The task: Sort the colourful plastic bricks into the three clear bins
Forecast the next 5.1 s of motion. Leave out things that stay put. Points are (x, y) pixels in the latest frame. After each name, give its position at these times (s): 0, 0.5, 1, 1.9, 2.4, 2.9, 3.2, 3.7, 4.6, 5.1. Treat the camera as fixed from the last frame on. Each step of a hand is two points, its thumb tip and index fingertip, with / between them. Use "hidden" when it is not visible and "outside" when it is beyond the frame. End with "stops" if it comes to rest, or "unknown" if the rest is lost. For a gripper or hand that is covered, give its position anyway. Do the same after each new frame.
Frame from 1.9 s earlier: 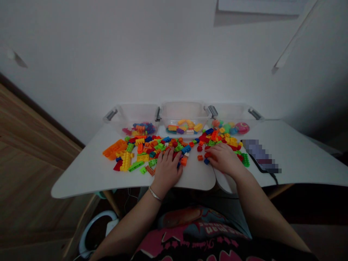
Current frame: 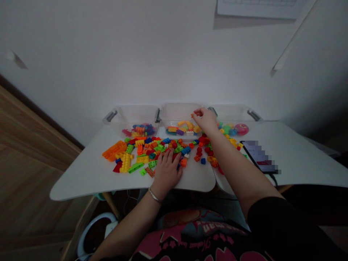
small orange brick: (193, 115) (191, 126) hidden hidden hidden hidden hidden hidden hidden hidden
light blue brick: (186, 151) (186, 151) (186, 151) (189, 152) (191, 147) (205, 118) (196, 109) (190, 130) stops
right hand: (193, 115)/(194, 113) (194, 114)/(193, 117) (190, 146)/(186, 143) (191, 154)/(190, 150) (195, 149)/(193, 143) (205, 122)/(206, 116) (196, 112)/(198, 108) (192, 115)/(192, 115) (192, 152)/(189, 145) (191, 152)/(190, 149)

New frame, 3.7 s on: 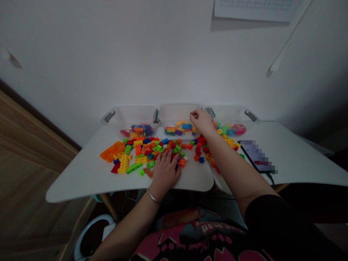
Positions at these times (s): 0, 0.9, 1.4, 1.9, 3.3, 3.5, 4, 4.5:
right hand: (190, 116)/(190, 115) (191, 152)/(188, 145) (189, 152)/(189, 149) (190, 151)/(190, 150) (193, 114)/(191, 114) (194, 115)/(192, 114) (199, 147)/(202, 138) (196, 152)/(198, 142)

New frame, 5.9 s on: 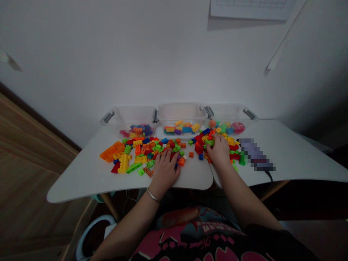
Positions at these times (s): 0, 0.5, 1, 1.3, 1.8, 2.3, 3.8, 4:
lime green brick: (210, 143) (213, 136) (208, 111) (194, 109) (182, 126) stops
small lime green brick: (191, 142) (191, 142) (191, 142) (191, 142) (191, 142) (191, 142) (192, 150) (194, 141)
right hand: (209, 144)/(212, 136) (212, 137)/(215, 133) (206, 112)/(212, 107) (192, 111)/(197, 104) (190, 117)/(189, 114) (197, 134)/(195, 128) (190, 151)/(190, 148) (194, 144)/(195, 140)

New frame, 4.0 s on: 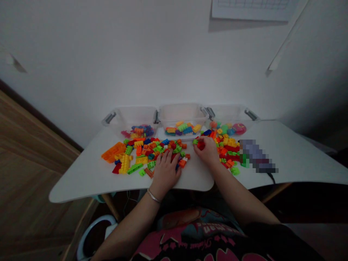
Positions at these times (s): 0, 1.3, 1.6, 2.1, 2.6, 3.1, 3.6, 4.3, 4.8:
small lime green brick: (195, 142) (190, 125) (190, 125) (190, 125) (190, 125) (190, 125) hidden hidden hidden
narrow orange brick: (184, 146) (184, 146) (184, 146) (184, 146) (185, 146) (186, 146) (193, 132) (198, 110) hidden
right hand: (195, 145)/(196, 141) (197, 117)/(196, 113) (188, 139)/(185, 137) (186, 148)/(183, 144) (184, 147)/(184, 144) (185, 146)/(185, 144) (194, 134)/(193, 130) (198, 112)/(200, 107) (197, 117)/(199, 111)

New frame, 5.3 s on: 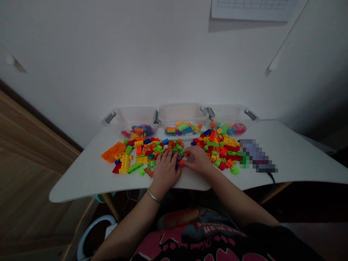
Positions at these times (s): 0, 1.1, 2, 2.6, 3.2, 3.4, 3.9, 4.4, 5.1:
square orange brick: (182, 162) hidden (173, 139) (170, 114) (171, 121) (171, 123) (172, 129) stops
left hand: (180, 165)/(177, 153) (182, 158)/(183, 149) (175, 140)/(171, 134) (171, 116)/(169, 112) (173, 119)/(172, 112) (175, 126)/(175, 116) (181, 157)/(182, 150) (180, 158)/(178, 154) (180, 158)/(180, 152)
right hand: (181, 161)/(183, 154) (188, 155)/(186, 149) (186, 157)/(184, 150) (186, 157)/(184, 151) (186, 157)/(185, 151) (189, 154)/(187, 148) (190, 155)/(186, 149) (189, 155)/(186, 150) (189, 155)/(187, 155)

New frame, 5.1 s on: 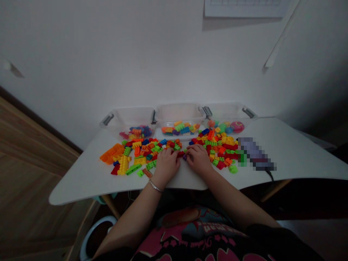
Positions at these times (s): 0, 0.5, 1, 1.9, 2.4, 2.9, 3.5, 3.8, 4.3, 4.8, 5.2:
long red brick: (180, 154) (180, 154) (174, 144) (168, 111) (176, 125) stops
small red brick: hidden hidden (174, 162) (174, 162) (174, 162) (174, 162) (175, 158) (177, 156) (179, 156) (178, 155) (171, 132)
left hand: (178, 159)/(179, 152) (178, 155)/(176, 155) (176, 146)/(173, 143) (168, 116)/(164, 116) (167, 118)/(166, 120) (171, 151)/(171, 146) (173, 164)/(175, 158) (176, 159)/(178, 154) (179, 159)/(181, 156) (180, 156)/(180, 158) (173, 135)/(171, 128)

